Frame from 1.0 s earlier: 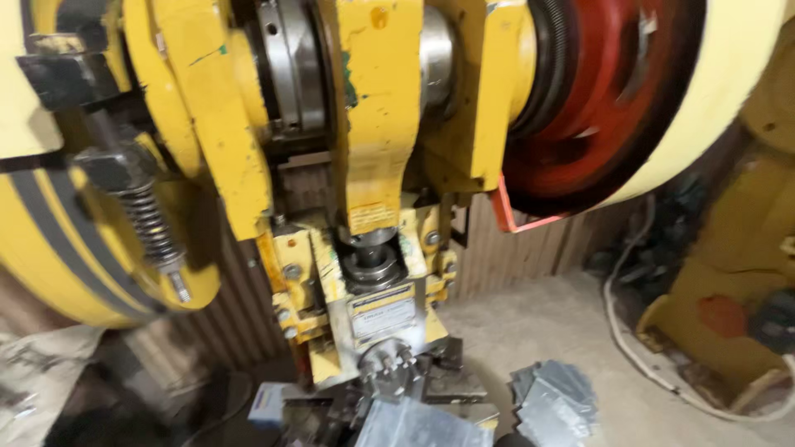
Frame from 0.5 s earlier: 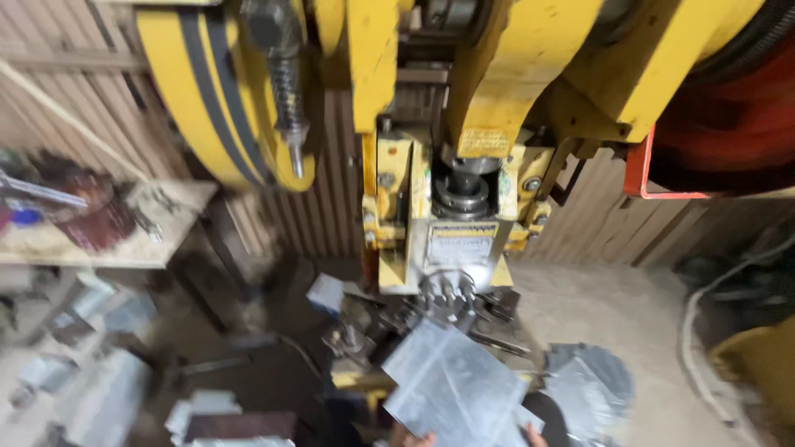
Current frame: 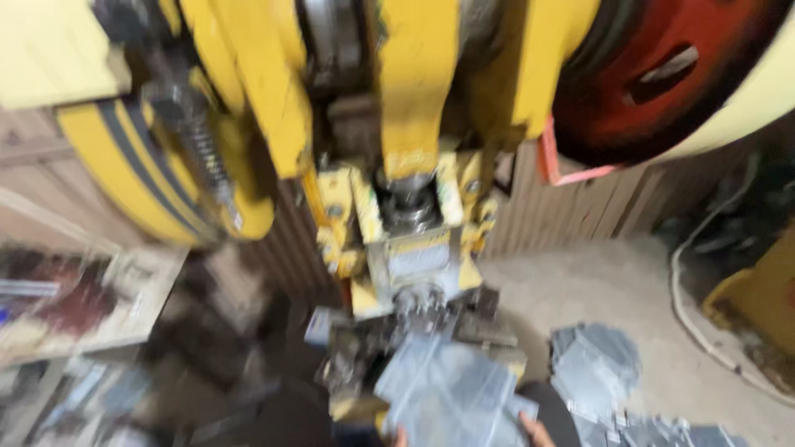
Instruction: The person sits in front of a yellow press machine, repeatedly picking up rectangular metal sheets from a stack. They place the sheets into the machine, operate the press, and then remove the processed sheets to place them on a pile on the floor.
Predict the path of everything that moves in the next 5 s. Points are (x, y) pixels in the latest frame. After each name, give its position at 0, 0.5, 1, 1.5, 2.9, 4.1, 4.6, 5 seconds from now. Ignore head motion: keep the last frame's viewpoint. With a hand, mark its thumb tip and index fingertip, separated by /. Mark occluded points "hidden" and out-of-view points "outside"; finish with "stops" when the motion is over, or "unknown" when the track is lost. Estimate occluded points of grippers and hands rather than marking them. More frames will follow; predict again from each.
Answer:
notched metal sheet: (455, 396) outside (433, 397) (436, 398) (571, 367) hidden hidden hidden
left hand: (400, 425)/(404, 409) (374, 431)/(381, 420) (382, 413)/(386, 423) (383, 417)/(400, 420) outside outside outside outside
right hand: (490, 413)/(470, 401) (481, 424)/(469, 415) (485, 414)/(475, 405) (486, 416)/(479, 407) (576, 411)/(562, 413) outside outside outside

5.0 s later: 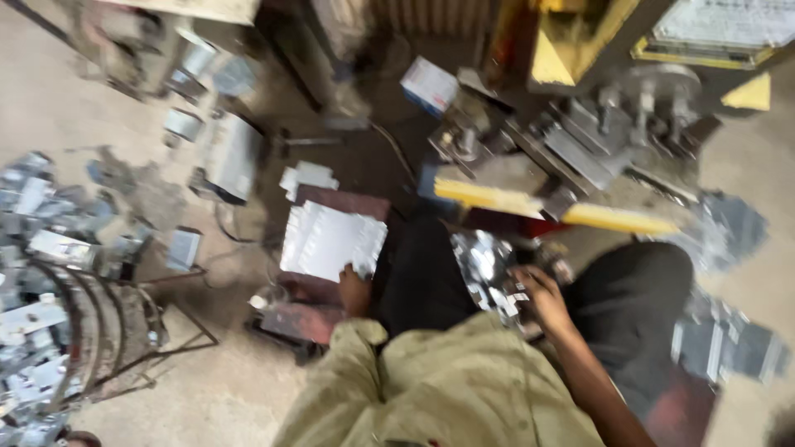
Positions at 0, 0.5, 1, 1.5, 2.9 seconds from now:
rectangular metal sheet: (334, 242) (337, 259) (339, 251) (334, 231) (590, 226)
left hand: (369, 270)/(351, 260) (373, 272)/(368, 257) (375, 259)/(366, 233) (331, 243)/(329, 228) (532, 282)/(560, 282)
right hand: (522, 277)/(512, 274) (517, 285)/(508, 283) (511, 285)/(504, 282) (507, 283)/(496, 283) (616, 243)/(601, 231)

